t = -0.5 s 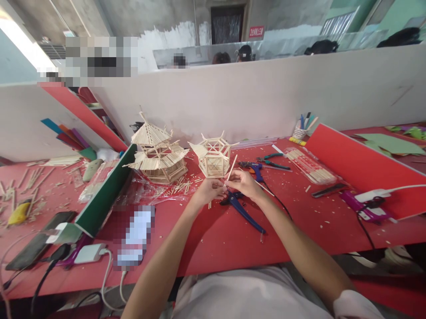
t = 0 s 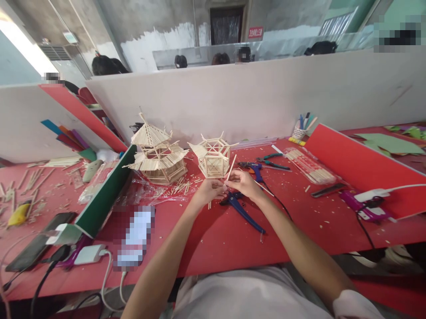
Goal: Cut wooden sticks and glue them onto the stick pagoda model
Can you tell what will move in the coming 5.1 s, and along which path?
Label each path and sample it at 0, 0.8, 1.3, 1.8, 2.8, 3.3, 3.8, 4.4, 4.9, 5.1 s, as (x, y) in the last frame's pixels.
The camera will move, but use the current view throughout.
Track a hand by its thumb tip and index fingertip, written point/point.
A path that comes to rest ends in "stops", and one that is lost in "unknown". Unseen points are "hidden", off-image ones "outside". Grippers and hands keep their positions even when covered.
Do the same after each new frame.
long wooden stick: (230, 172) (230, 172) (229, 172) (224, 171) (226, 174) (225, 176) (224, 176) (229, 174) (225, 177) (221, 176)
blue-handled cutters: (241, 208) (241, 208) (241, 208) (237, 205) (237, 198) (233, 198) (232, 196) (236, 191) (232, 195) (229, 194)
left hand: (231, 188)/(226, 189) (231, 188)/(226, 190) (231, 188)/(225, 190) (225, 188)/(220, 189) (217, 191)/(216, 195) (210, 191)/(214, 194) (209, 191)/(214, 194) (206, 204)/(203, 205) (206, 181)/(214, 177) (215, 194)/(223, 183)
right hand: (224, 183)/(224, 179) (226, 178)/(225, 177) (230, 179)/(228, 178) (233, 216)/(233, 191) (229, 192)/(227, 195) (225, 193)/(224, 197) (224, 194)/(223, 198) (234, 192)/(231, 192) (229, 196)/(228, 194) (226, 196)/(225, 194)

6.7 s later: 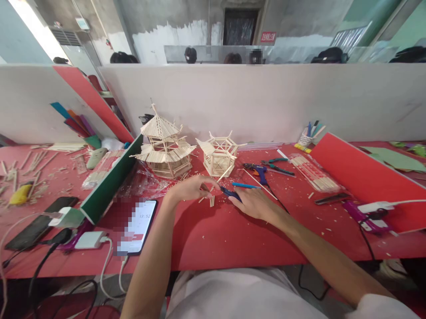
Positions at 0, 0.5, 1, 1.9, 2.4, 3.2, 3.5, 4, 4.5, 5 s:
long wooden stick: (222, 177) (210, 184) (212, 188) (212, 187) stops
blue-handled cutters: (232, 194) (245, 205) (247, 198) stops
left hand: (211, 195)/(220, 191) (201, 196)/(206, 193) (200, 199)/(206, 199) (208, 204)/(213, 199) (210, 204)/(215, 197) (211, 207)/(217, 192) (207, 207)/(216, 191) (207, 205)/(216, 190) (207, 206)/(217, 190) (206, 204)/(215, 194)
right hand: (230, 196)/(235, 195) (242, 199)/(245, 191) (212, 207)/(210, 197) stops

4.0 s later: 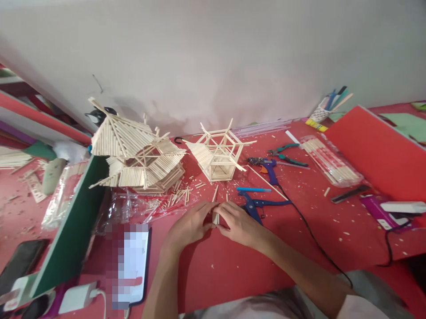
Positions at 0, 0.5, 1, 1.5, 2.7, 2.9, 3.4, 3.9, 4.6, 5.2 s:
long wooden stick: (215, 195) (215, 195) (215, 197) (215, 200) (215, 199) (216, 199) (225, 197) (223, 194) (230, 197) (241, 202)
bunch of short wooden stick pieces: (216, 218) (217, 220) (217, 220) (218, 220) (217, 221) (217, 220) (222, 232) stops
left hand: (212, 223)/(220, 205) (212, 224)/(221, 205) (210, 222)/(220, 209) (211, 224)/(219, 214) (211, 223)/(219, 210) (211, 223)/(219, 210) (222, 223)/(229, 207) (224, 219)/(231, 204) (224, 221)/(230, 203) (220, 216)/(221, 216)
right hand: (219, 223)/(213, 216) (219, 225)/(213, 213) (220, 224)/(213, 215) (220, 222)/(214, 216) (219, 223)/(213, 215) (219, 222)/(213, 214) (224, 219)/(231, 212) (227, 216)/(235, 205) (227, 217)/(231, 202) (229, 216)/(228, 210)

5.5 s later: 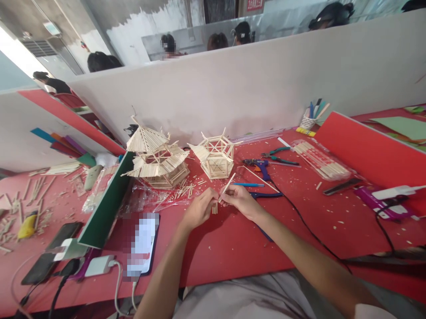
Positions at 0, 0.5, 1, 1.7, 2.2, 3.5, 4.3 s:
left hand: (215, 200)/(218, 203) (217, 202)/(217, 204) (216, 202)/(217, 206) (218, 199)/(216, 206) (199, 187)/(201, 185) (216, 197)/(219, 198) (214, 198)/(218, 198)

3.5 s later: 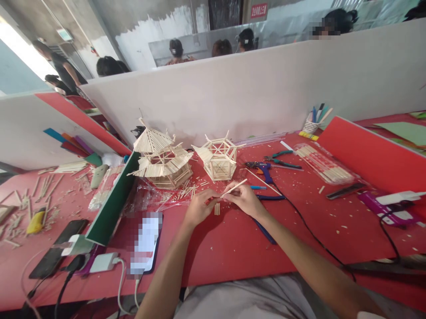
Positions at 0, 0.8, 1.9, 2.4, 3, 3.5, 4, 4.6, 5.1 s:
long wooden stick: (234, 188) (227, 194) (227, 195) (226, 194) (231, 189) (228, 191) (226, 191) (233, 186) (230, 187)

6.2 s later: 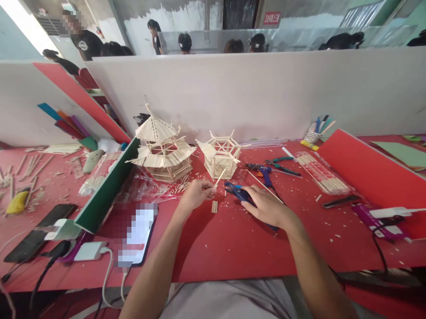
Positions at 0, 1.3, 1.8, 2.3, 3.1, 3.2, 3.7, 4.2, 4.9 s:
blue-handled cutters: (245, 197) (229, 194) (228, 194) (229, 194) (231, 195) (232, 195) stops
right hand: (243, 201)/(240, 193) (230, 196)/(224, 196) (228, 195)/(223, 194) (229, 196)/(223, 195) (228, 198)/(225, 200) (229, 197)/(225, 198) (230, 196)/(224, 193) (231, 197)/(226, 197) (231, 196)/(229, 199)

